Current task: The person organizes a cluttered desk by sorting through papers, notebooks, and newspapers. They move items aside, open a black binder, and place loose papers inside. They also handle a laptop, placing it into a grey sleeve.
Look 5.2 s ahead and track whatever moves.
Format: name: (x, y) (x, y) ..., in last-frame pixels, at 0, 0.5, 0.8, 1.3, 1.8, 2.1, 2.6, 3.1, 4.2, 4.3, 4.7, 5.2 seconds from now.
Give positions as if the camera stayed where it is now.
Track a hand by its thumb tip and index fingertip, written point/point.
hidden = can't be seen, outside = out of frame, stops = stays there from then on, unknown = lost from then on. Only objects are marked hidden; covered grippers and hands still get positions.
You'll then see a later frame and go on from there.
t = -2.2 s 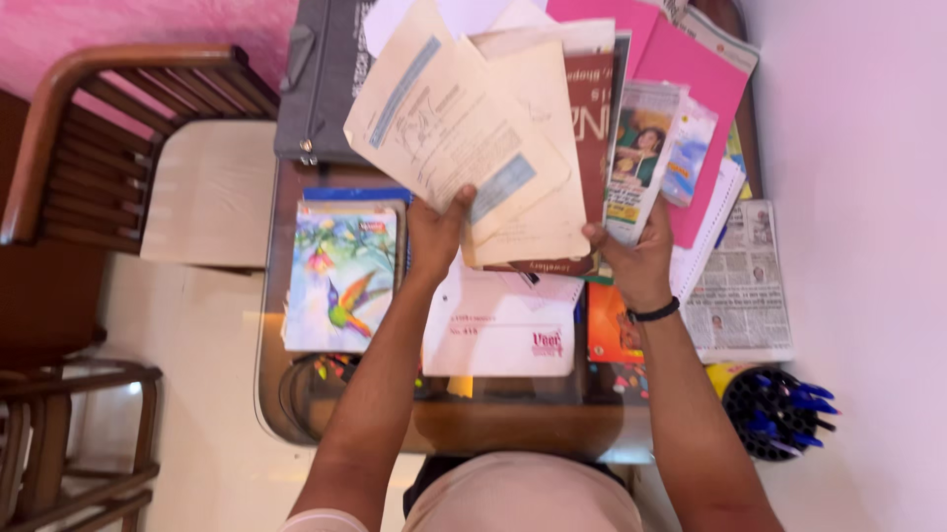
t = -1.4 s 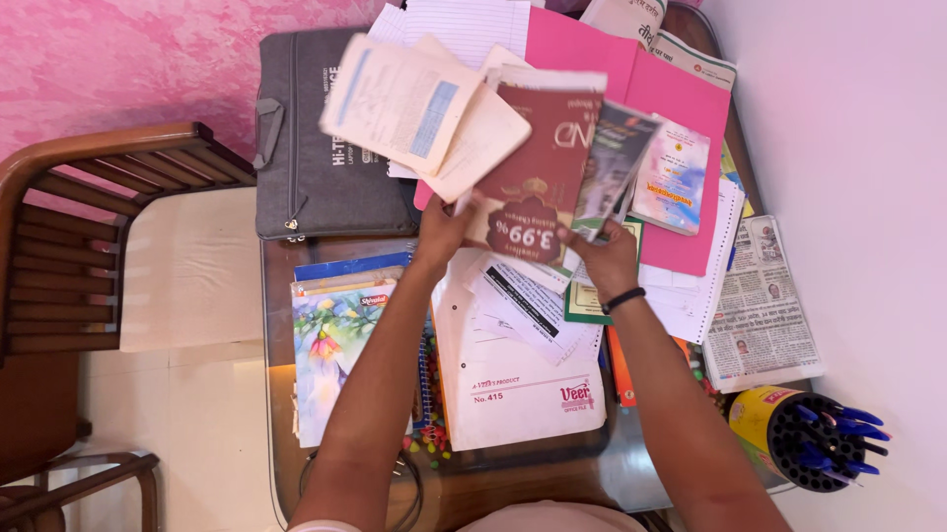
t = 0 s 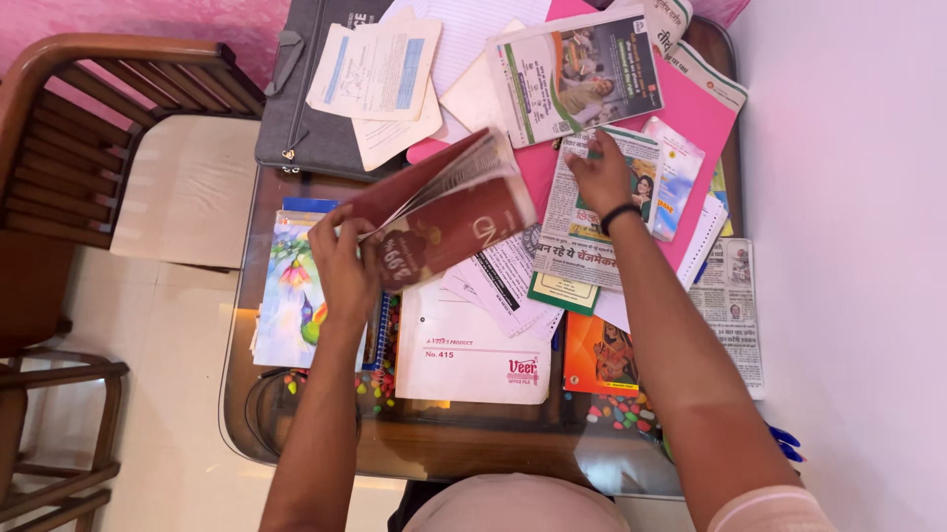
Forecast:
maroon Anand advert newspaper: (444, 210) (427, 144) (427, 158) (410, 156) stops
newspaper with green advert and portraits: (595, 207) (601, 211) (593, 214) (601, 223) (567, 204) (564, 199) (554, 207) stops
newspaper with colourful adverts: (577, 74) (577, 74) (577, 74) (577, 74) (577, 74) (577, 74) (587, 63) (553, 17) (544, 84) stops
left hand: (376, 229)/(366, 235) (284, 158)/(276, 160) (315, 169)/(303, 173) (563, 312)/(561, 244) (488, 244)/(482, 240) (435, 191)/(425, 181) (511, 59)/(507, 53) outside (618, 421)/(630, 411) (657, 438)/(672, 420) (697, 466)/(729, 438) (708, 475)/(722, 449)
right hand: (570, 158)/(595, 135) (615, 236)/(654, 228) (627, 246)/(637, 243) (631, 241)/(643, 242) (591, 257)/(606, 243) (596, 256)/(611, 243) (575, 159)/(582, 145) (613, 91)/(645, 45) (670, 447)/(689, 437) (716, 468)/(742, 457) (722, 476)/(734, 457) (731, 479)/(741, 463)

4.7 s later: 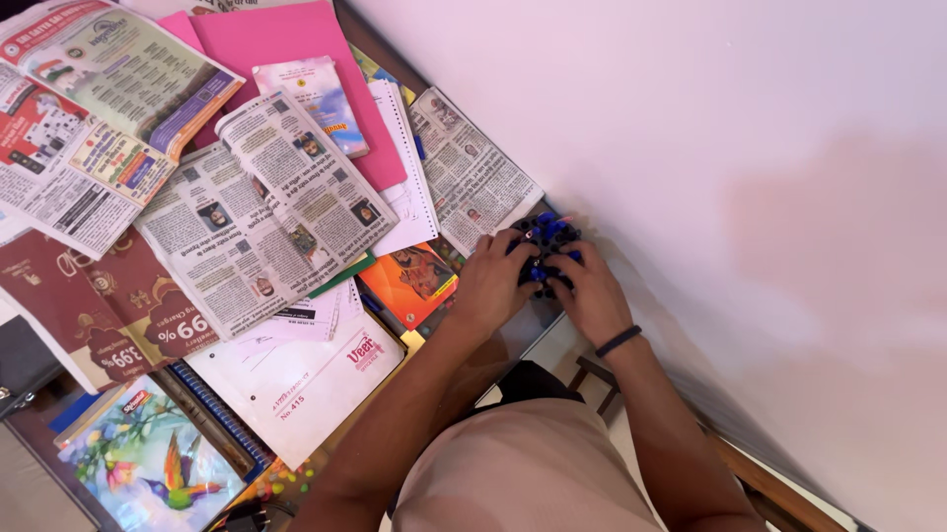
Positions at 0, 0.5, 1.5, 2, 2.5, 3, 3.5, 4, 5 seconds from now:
bunch of blue-capped pens: hidden hidden hidden hidden (566, 244) (563, 251) (269, 250) (259, 237) (287, 266)
black and lilac pens: hidden hidden hidden (586, 280) (585, 278) (583, 278) (387, 210) (243, 120) (334, 297)
left hand: (535, 292)/(535, 253) (551, 290)/(543, 262) (546, 274)/(539, 265) (549, 281)/(546, 272) (553, 279)/(550, 274) (530, 279)/(537, 261) (254, 259)/(242, 259) (158, 215)/(137, 206) (74, 250)/(68, 239)
right hand: (554, 283)/(549, 263) (563, 278)/(560, 261) (576, 277)/(570, 263) (580, 274)/(577, 259) (576, 270)/(575, 256) (586, 261)/(585, 247) (406, 216)/(404, 202) (255, 135)/(243, 123) (345, 332)/(342, 321)

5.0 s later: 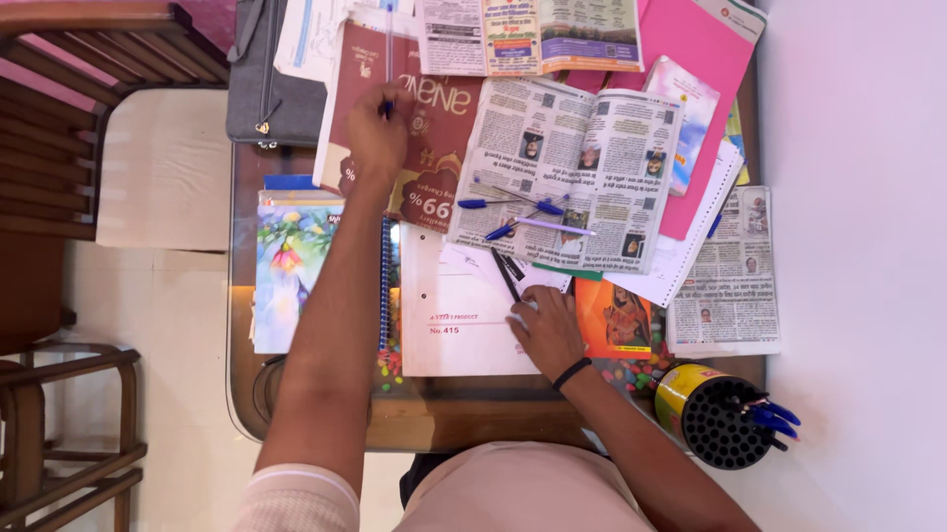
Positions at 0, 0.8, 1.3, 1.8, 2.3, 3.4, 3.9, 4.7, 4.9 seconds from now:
black and lilac pens: (507, 278) (582, 312) (582, 312) (582, 312) (582, 312) hidden hidden hidden hidden
white Veer folder with black interior: (466, 313) (473, 325) (479, 339) (377, 382) (355, 422) (607, 274) (513, 282) (526, 285) (526, 285)
left hand: (403, 101)/(409, 91) (415, 357)/(409, 334) (431, 352)/(406, 315) (322, 439)/(317, 401) (284, 500)/(286, 462) (526, 331)/(512, 310) (364, 318)/(394, 329) (556, 346)/(528, 306) (569, 341)/(528, 300)
right hand: (510, 322)/(515, 312) (551, 361)/(562, 349) (538, 388)/(554, 368) (535, 397)/(544, 383) (432, 494)/(441, 441) (657, 353)/(673, 314) (448, 396)/(450, 347) (654, 304)/(688, 278) (638, 310)/(671, 280)

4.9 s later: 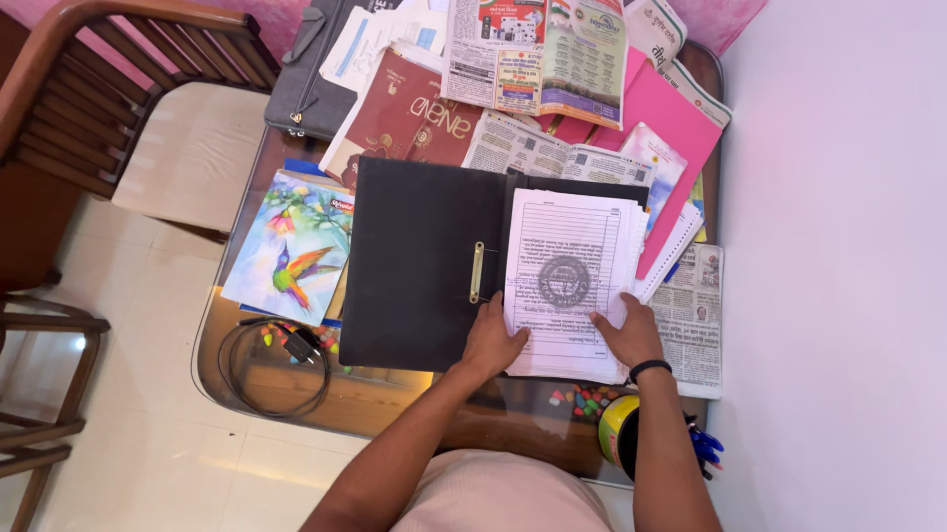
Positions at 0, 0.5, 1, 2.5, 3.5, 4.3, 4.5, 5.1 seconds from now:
stack of white printed sheets: (570, 284) (570, 284) (577, 285) (551, 62) (541, 80) (522, 88) (526, 96) (518, 87)
left hand: (525, 330)/(495, 290) (533, 326)/(508, 296) (543, 334)/(521, 287) (522, 118)/(505, 102) (465, 92)/(459, 103) (429, 118)/(416, 113) (437, 117)/(423, 106) (448, 168)/(424, 142)
right hand: (593, 317)/(626, 297) (586, 318)/(616, 296) (580, 323)/(611, 299) (638, 93)/(657, 82) (672, 138)/(718, 117) (613, 88)/(607, 97) (573, 116)/(598, 111) (589, 93)/(608, 81)

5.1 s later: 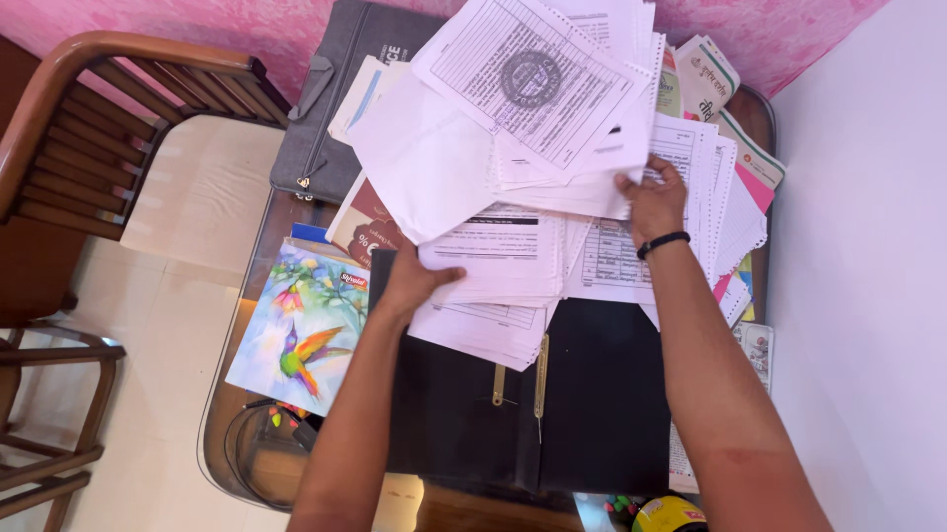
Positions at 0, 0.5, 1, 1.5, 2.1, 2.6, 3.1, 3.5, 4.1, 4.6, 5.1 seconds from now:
stack of white printed sheets: (540, 170) (540, 181) (533, 208) (523, 237) (530, 180) stops
hummingbird cover notebook: (300, 328) (300, 328) (300, 328) (300, 328) (297, 336) (274, 365) (291, 373) (274, 369) (502, 277) (542, 277) (528, 312)
worn yellow mathematics book: hidden hidden hidden hidden hidden (355, 253) (355, 253) (355, 253) (355, 253) (355, 253) (344, 294)
left hand: (460, 264)/(436, 229) (454, 253)/(431, 233) (428, 311)/(408, 299) (398, 369)/(382, 342) (257, 364)/(246, 346) (290, 412)/(282, 393) (287, 427)/(279, 409) (314, 463)/(249, 424) (455, 340)/(471, 320) (495, 361)/(504, 332) (364, 360)/(334, 337)
right hand: (618, 176)/(640, 162) (673, 194)/(681, 185) (699, 221)/(713, 212) (523, 352)/(529, 342) (337, 406)/(344, 382) (302, 417)/(306, 383) (355, 394)/(364, 360) (353, 394)/(346, 369) (608, 310)/(631, 277) (625, 304)/(637, 289) (395, 363)/(395, 351)

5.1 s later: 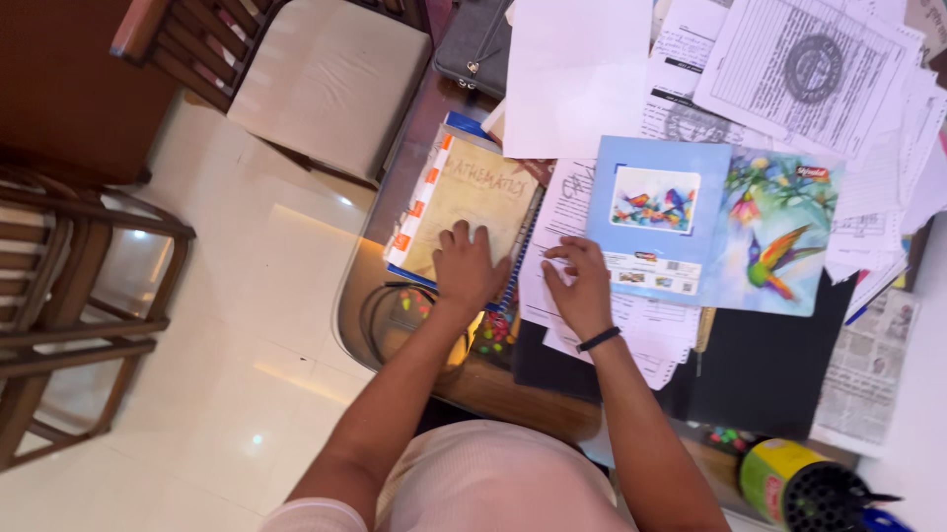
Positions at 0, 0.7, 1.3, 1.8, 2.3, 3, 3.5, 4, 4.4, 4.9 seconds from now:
worn yellow mathematics book: (463, 204) (459, 220) (441, 222) (446, 217) (690, 112) (732, 89) (753, 84) stops
peacock cover notebook: hidden (451, 164) (451, 164) (451, 164) (451, 164) (451, 164) (481, 217) (479, 224) (471, 223) (401, 216)
left hand: (507, 261)/(481, 233) (460, 266)/(446, 276) (426, 269)/(428, 262) (390, 273)/(358, 237) (606, 126)/(647, 98) (651, 154)/(670, 118) (429, 255)/(426, 237) (416, 258)/(415, 242) (410, 262)/(412, 245) (348, 271)/(346, 263)
right hand: (546, 266)/(549, 255) (467, 244)/(482, 243) (431, 245)/(470, 230) (470, 227)/(455, 200) (785, 185)/(800, 151) (793, 170)/(822, 150) (501, 313)/(509, 294) (482, 298)/(506, 280) (481, 270)/(513, 262) (379, 271)/(386, 230)

